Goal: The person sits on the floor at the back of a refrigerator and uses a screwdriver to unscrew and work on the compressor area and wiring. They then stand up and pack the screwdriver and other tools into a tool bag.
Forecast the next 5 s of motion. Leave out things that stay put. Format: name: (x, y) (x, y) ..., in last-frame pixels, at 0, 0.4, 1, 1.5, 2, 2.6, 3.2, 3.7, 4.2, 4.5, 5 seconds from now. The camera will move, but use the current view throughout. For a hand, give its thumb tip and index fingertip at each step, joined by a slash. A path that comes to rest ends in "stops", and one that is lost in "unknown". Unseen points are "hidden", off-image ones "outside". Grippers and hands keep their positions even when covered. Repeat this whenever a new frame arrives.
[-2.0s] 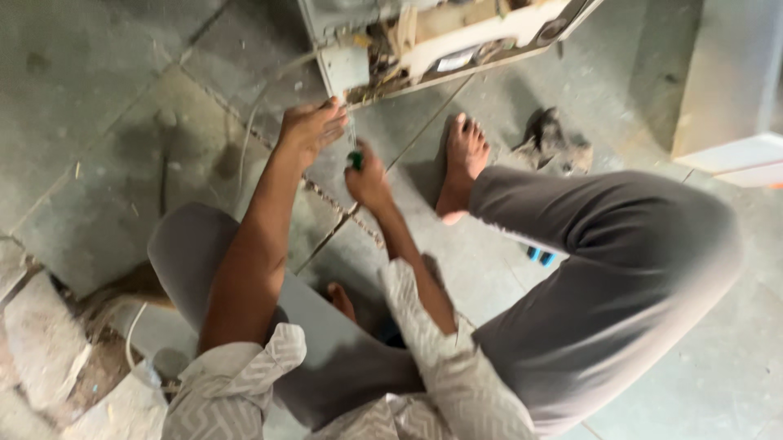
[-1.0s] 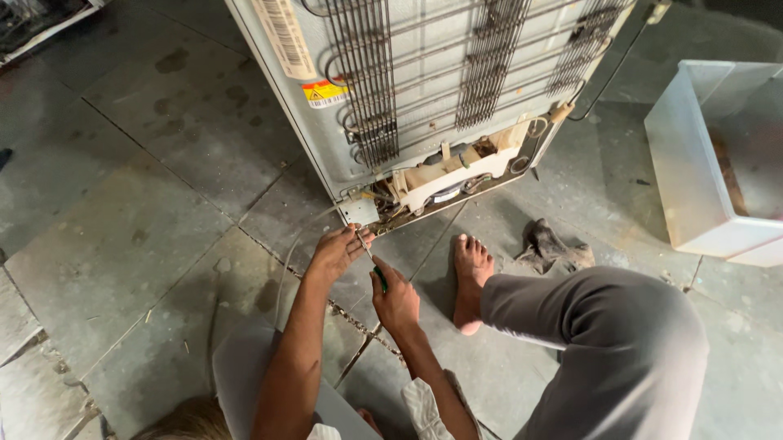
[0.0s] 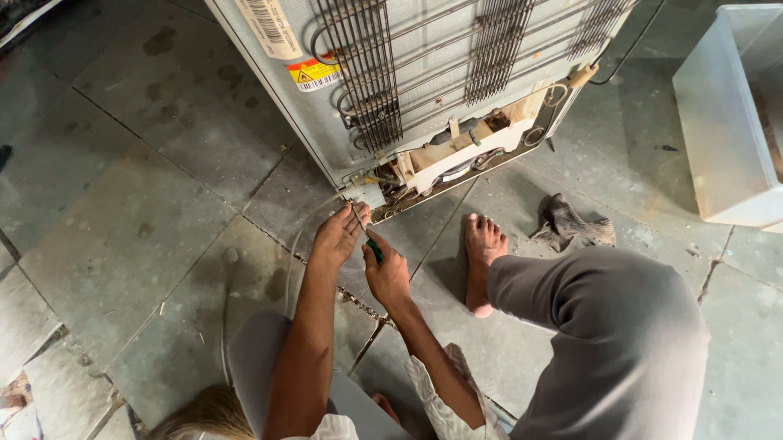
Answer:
left hand: (346, 204)/(356, 205) (345, 206)/(356, 205) (350, 211)/(356, 205) (355, 216)/(355, 205) (356, 219)/(361, 209) (362, 221)/(368, 213) (362, 217)/(373, 223) (362, 212)/(371, 216) stops
right hand: (366, 248)/(370, 230) (364, 251)/(365, 232) (359, 240)/(364, 227) (373, 242)/(372, 239) (367, 248)/(369, 238) (366, 247)/(367, 237) (367, 244)/(367, 234) (368, 241)/(368, 229) (383, 235)/(373, 228) (375, 253)/(376, 240) (385, 238)/(377, 230)

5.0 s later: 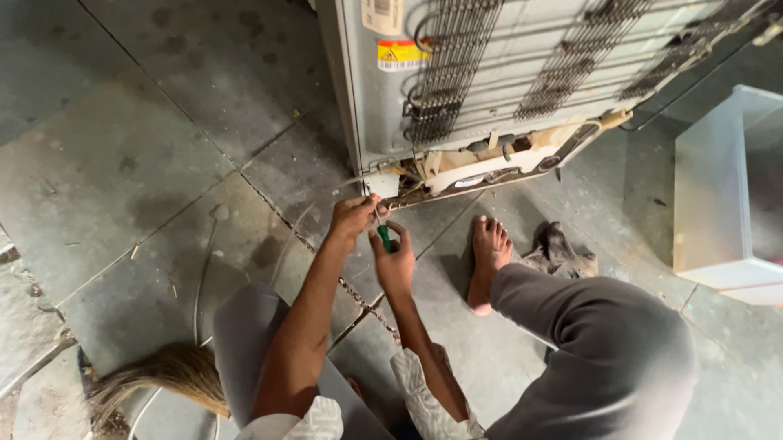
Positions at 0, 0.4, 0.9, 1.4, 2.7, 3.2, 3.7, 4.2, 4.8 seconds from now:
green-handled screwdriver: (380, 225) (381, 225) (380, 223) (385, 221) (376, 225) (379, 220) (386, 217) (384, 224) (488, 237)
left hand: (375, 196)/(381, 203) (358, 196)/(359, 196) (356, 258)/(347, 246) (351, 258)/(342, 245) (356, 258)/(348, 244) (356, 257)/(348, 243) (359, 259)/(351, 245) (387, 328)/(386, 294) (514, 400)/(526, 372)
right hand: (389, 230)/(382, 220) (389, 227)/(380, 220) (388, 225)/(381, 216) (384, 230)/(384, 220) (384, 230)/(379, 230) (376, 231)/(378, 232) (385, 227)/(383, 236) (400, 225)/(398, 239) (489, 223)/(490, 235)

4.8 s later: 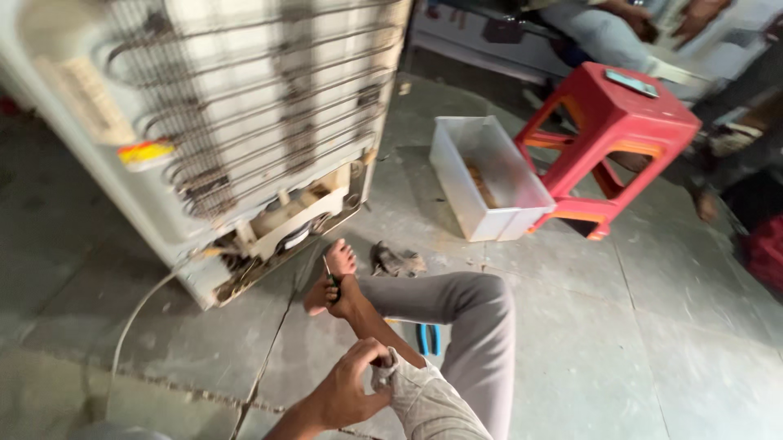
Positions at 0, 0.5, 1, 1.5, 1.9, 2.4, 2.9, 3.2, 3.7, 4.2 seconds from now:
green-handled screwdriver: (332, 279) (359, 241) (375, 238) (381, 240) (371, 239) (245, 311) (225, 310) (227, 316) (220, 318) (218, 318)
left hand: (388, 389)/(385, 359) (407, 399)/(403, 374) (432, 387)/(424, 365) outside outside (199, 294)/(208, 301) (202, 293)/(210, 290) (202, 296)/(209, 295) (200, 301)/(196, 294) (203, 297)/(201, 292)
right hand: (328, 267)/(332, 276) (360, 227)/(364, 232) (379, 233)/(378, 231) (381, 230)/(381, 231) (370, 230)/(370, 239) (247, 317)/(244, 308) (227, 319)/(224, 304) (226, 323)/(223, 308) (222, 323)/(218, 311) (219, 323)/(217, 311)

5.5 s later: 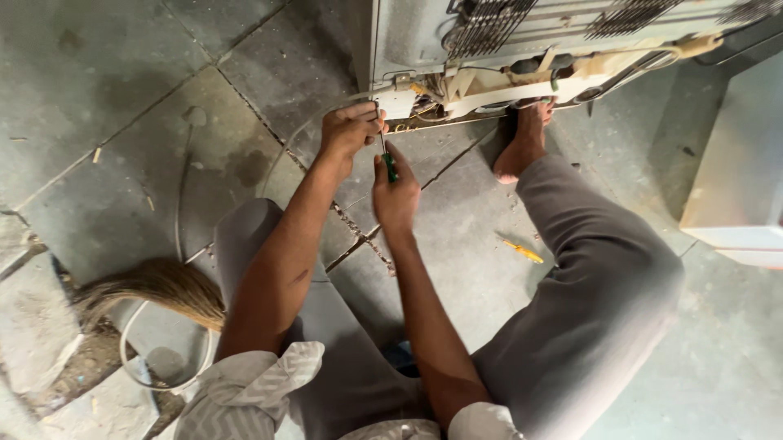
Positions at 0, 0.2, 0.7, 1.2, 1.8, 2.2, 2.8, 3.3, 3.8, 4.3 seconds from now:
right hand: (382, 161)/(382, 159) (383, 157)/(381, 147) (383, 156)/(386, 139) (384, 157)/(387, 140) (382, 155)/(387, 138) (397, 146)/(389, 144) (394, 147)/(387, 138) (383, 152)/(390, 130) (388, 148)/(385, 139) (397, 146)/(390, 142)

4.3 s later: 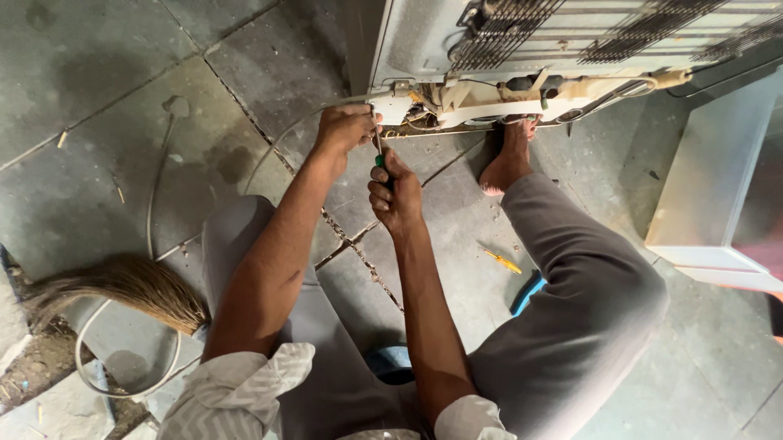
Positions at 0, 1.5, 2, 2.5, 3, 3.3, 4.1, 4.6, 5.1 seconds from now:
green-handled screwdriver: (379, 153) (383, 145) (383, 150) (385, 146) (387, 150) (387, 155) (411, 139) stops
left hand: (377, 120)/(372, 111) (383, 115)/(379, 112) (378, 117)/(378, 108) (380, 114)/(377, 118) (379, 116)/(379, 121) (385, 115)/(383, 107) (400, 103)/(411, 97) stops
right hand: (389, 152)/(381, 147) (382, 155)/(384, 138) (384, 157)/(385, 142) (386, 153)/(389, 137) (399, 152)/(390, 152) (399, 156)/(388, 155) (410, 145)/(414, 128) stops

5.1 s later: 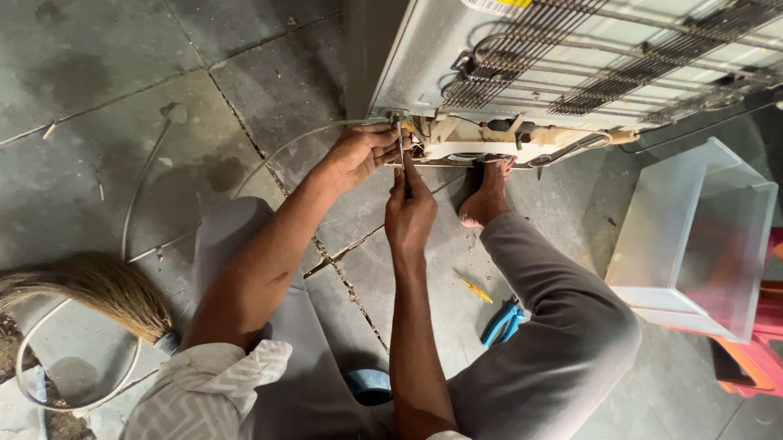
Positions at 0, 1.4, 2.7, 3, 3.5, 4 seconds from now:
green-handled screwdriver: (404, 169) (394, 185) (462, 300) (460, 297) (482, 287) (441, 284)
left hand: (394, 132)/(401, 127) (392, 147)/(402, 149) (326, 231)/(323, 209) (334, 234)/(329, 214) stops
right hand: (398, 173)/(406, 156) (388, 184)/(387, 184) (462, 319)/(458, 317) (462, 314)/(464, 315) (461, 326)/(472, 322) (444, 349)/(428, 282)

